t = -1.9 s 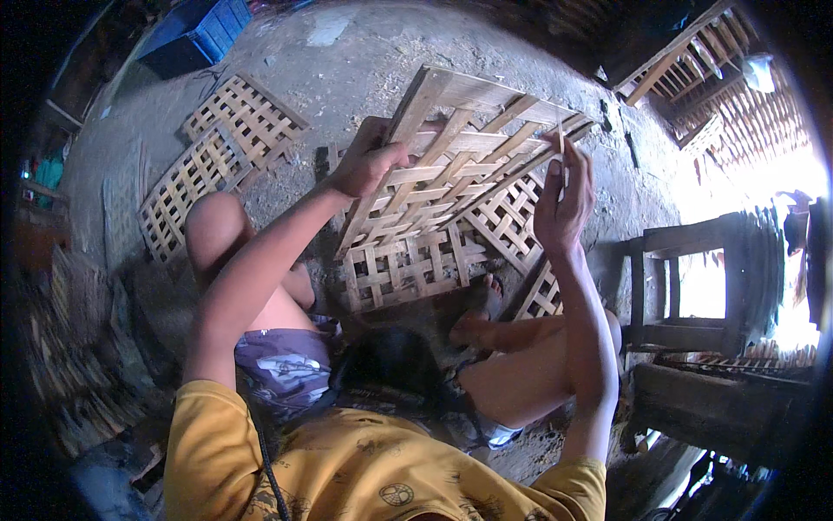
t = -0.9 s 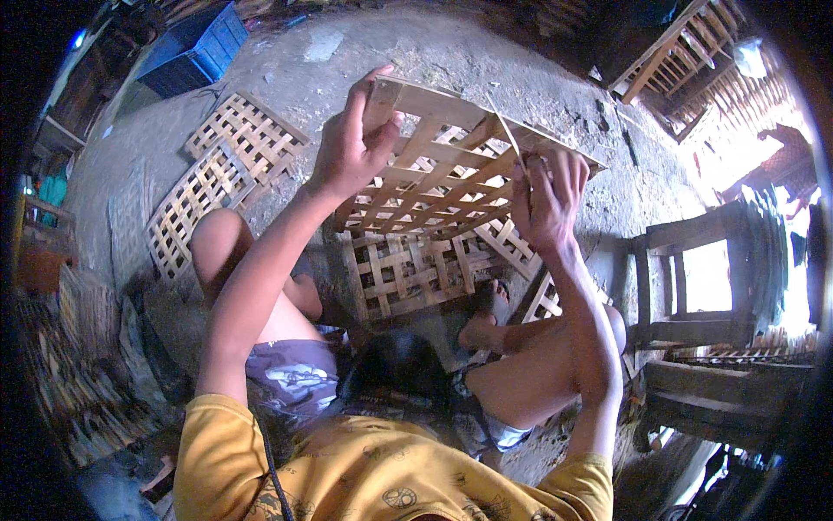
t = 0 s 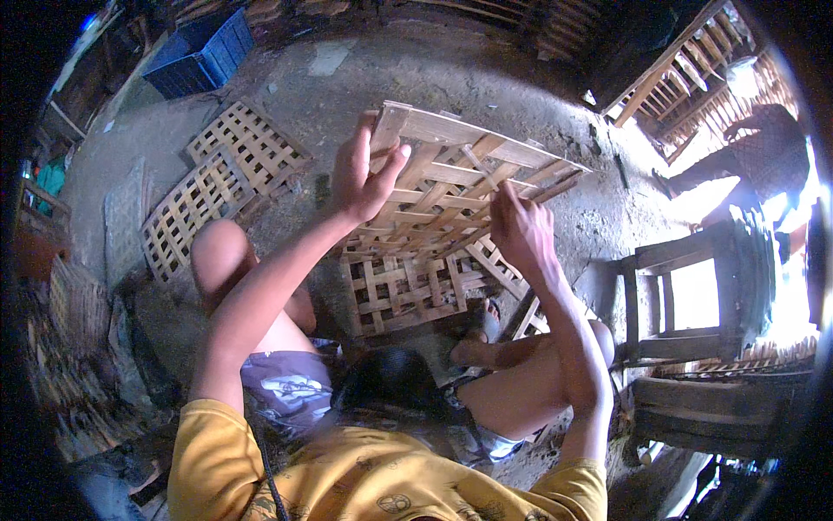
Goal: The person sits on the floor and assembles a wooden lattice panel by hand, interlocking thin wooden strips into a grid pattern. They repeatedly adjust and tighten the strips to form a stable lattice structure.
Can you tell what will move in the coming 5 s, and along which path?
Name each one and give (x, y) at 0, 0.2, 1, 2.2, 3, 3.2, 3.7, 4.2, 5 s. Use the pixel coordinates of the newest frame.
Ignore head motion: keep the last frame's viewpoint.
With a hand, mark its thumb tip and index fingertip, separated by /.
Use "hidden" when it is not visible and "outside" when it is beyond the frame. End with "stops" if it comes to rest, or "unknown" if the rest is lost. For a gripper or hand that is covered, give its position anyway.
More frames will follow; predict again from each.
woven wooden lattice panel: (442, 186) (438, 185) (453, 190) (454, 201) (461, 202) (458, 201) (455, 197) (448, 193) (448, 197)
thin wooden strip: (485, 172) (491, 186) (502, 175) (443, 181) (397, 185) (397, 182) (388, 188) (384, 184) (377, 206)
left hand: (409, 147)/(396, 121) (405, 142)/(391, 120) (409, 140)/(391, 127) (397, 146)/(417, 147) (353, 134)/(390, 139) (340, 130)/(380, 131) (341, 132)/(377, 137) (329, 129)/(366, 140) (341, 125)/(371, 136)
right hand: (497, 202)/(502, 195) (498, 201)/(508, 203) (502, 200)/(512, 205) (452, 207)/(457, 219) (406, 223)/(411, 207) (405, 219)/(408, 206) (400, 222)/(403, 210) (403, 219)/(407, 208) (392, 241)/(395, 220)

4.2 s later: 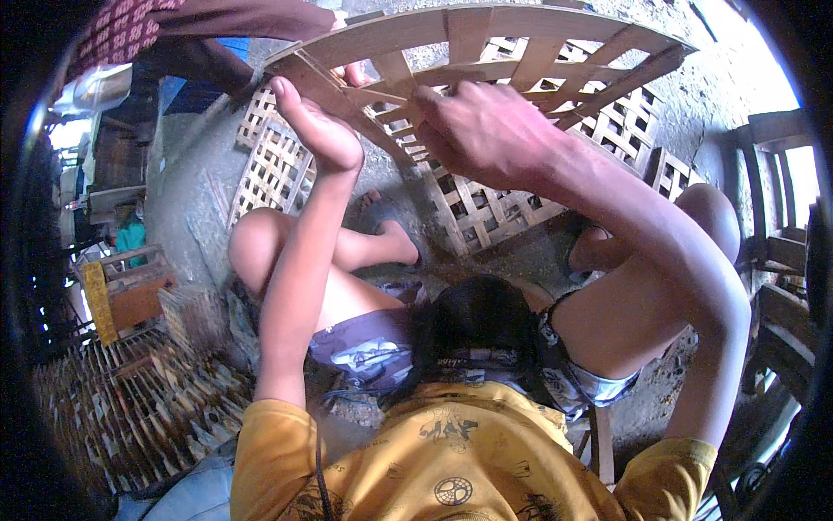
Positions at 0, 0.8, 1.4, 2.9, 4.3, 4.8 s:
woven wooden lattice panel: (471, 73) (476, 78) (466, 85) (453, 105) (446, 98) (451, 92)
thin wooden strip: (384, 96) (404, 120) (394, 119) (413, 130) (428, 155) (406, 120)
left hand: (263, 85)/(333, 61) (271, 72)/(339, 53) (273, 72)/(327, 53) (277, 60)/(310, 48) (249, 71)/(291, 53) (309, 48)/(313, 60)
right hand: (427, 128)/(431, 111) (439, 153)/(434, 126) (424, 151)/(426, 133) (440, 150)/(432, 134) (461, 170)/(448, 155) (437, 144)/(437, 133)

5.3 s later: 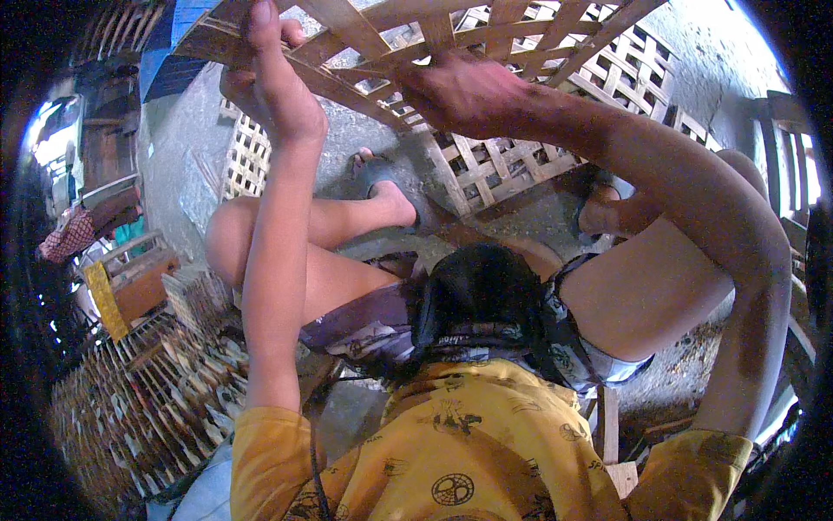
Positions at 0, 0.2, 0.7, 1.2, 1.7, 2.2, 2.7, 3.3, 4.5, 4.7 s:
woven wooden lattice panel: (436, 36) (390, 25) (428, 19) (436, 12) (360, 37) (402, 30) (418, 14) (433, 49) (428, 54) (420, 55)
thin wooden strip: (371, 73) (359, 70) (411, 51) (476, 39) (505, 4) outside outside outside (591, 9) (592, 9)
left hand: (249, 16)/(264, 27) (236, 37)/(253, 45) (303, 24)/(305, 17) (374, 17)/(361, 26) outside outside outside outside outside/(284, 6) outside/(283, 9)
right hand: (406, 98)/(407, 83) (397, 91)/(397, 78) (456, 60)/(463, 49) (511, 49)/(525, 45) (540, 26)/(547, 24) (458, 95)/(479, 16) (562, 28)/(571, 1) (566, 4)/outside (644, 33)/(630, 20) (646, 40)/(628, 21)

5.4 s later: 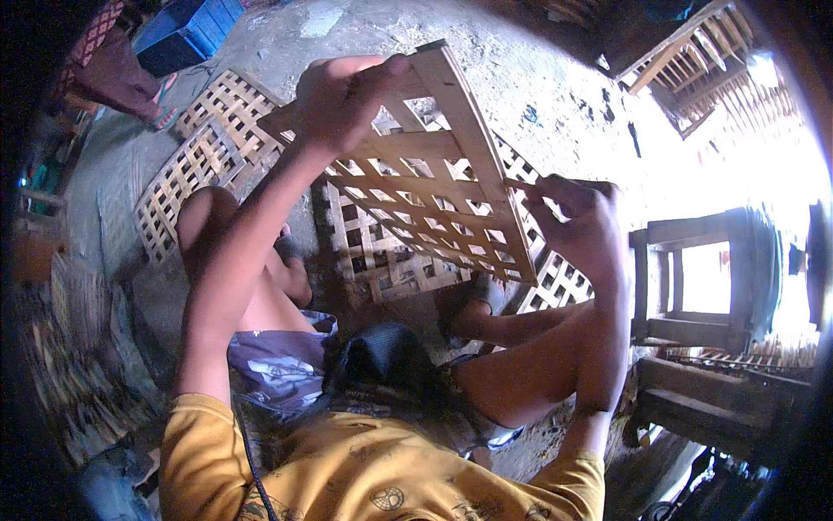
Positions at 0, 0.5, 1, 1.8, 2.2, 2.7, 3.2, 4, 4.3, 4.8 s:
woven wooden lattice panel: (419, 182) (414, 172) (426, 180) (424, 185) (414, 177) (412, 163) (406, 152) (383, 166) (387, 153) (392, 157)
thin wooden strip: (523, 186) (530, 183) (520, 199) (515, 151) (557, 183) (551, 186) (533, 168) (454, 244) (453, 243) (513, 154)
left hand: (406, 61)/(370, 94) (393, 55)/(358, 92) (416, 72)/(370, 102) (422, 76)/(381, 93) (408, 66)/(363, 102) (396, 55)/(356, 97) (406, 72)/(366, 53) (405, 74)/(382, 64) (411, 82)/(387, 50) (408, 74)/(387, 53)
right hand: (537, 194)/(533, 189) (553, 201)/(555, 196) (529, 213)/(527, 212) (528, 154)/(528, 157) (594, 150)/(604, 190) (574, 155)/(586, 180) (537, 172)/(541, 179) (446, 270)/(449, 261) (436, 266)/(442, 261) (520, 183)/(526, 150)

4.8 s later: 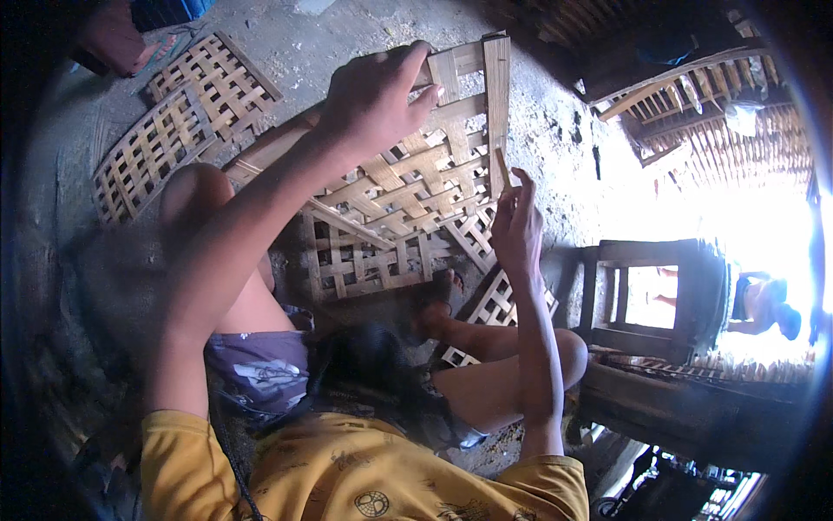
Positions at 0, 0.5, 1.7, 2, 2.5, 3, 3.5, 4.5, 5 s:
woven wooden lattice panel: (404, 163) (410, 161) (419, 171) (418, 172) (432, 181) (421, 176) (418, 170) (418, 164) (419, 160)
thin wooden strip: (504, 172) (496, 159) (542, 162) (498, 163) (494, 164) (493, 189) hidden hidden hidden
left hand: (436, 83)/(421, 58) (446, 94)/(432, 63) (454, 110)/(441, 73) (452, 110)/(436, 77) (464, 128)/(459, 88) (459, 117)/(450, 79) (446, 108)/(435, 72) (437, 101)/(426, 73) (439, 99)/(429, 70)
right hand: (506, 199)/(517, 171) (500, 192)/(506, 163) (520, 179)/(532, 171) (491, 178)/(501, 165) (477, 169)/(473, 167) (475, 195)/(478, 195) (488, 200)/(489, 198) (507, 200)/(512, 203) (505, 185)/(514, 185)

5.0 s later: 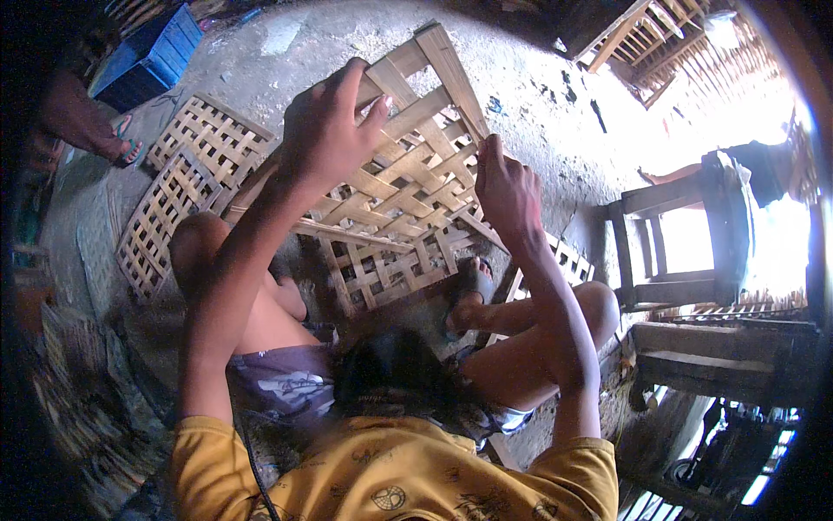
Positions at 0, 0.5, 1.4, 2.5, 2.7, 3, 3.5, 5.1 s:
woven wooden lattice panel: (384, 159) (387, 161) (393, 158) (374, 173) (383, 175) (404, 189) (401, 184) (359, 209)
thin wooden strip: hidden hidden (515, 134) (457, 150) (446, 149) (441, 144) (520, 122) (448, 223)
left hand: (383, 98)/(365, 75) (390, 105)/(366, 75) (386, 93)/(359, 76) (349, 118)/(363, 50) (365, 124)/(375, 62) (379, 147)/(402, 68) (303, 113)/(316, 84) (299, 88)/(289, 104)
right hand: (486, 159)/(494, 156) (482, 156)/(490, 157) (529, 156)/(526, 146) (459, 160)/(447, 173) (446, 159)/(438, 173) (444, 153)/(433, 165) (527, 136)/(509, 140) (464, 230)/(460, 218)

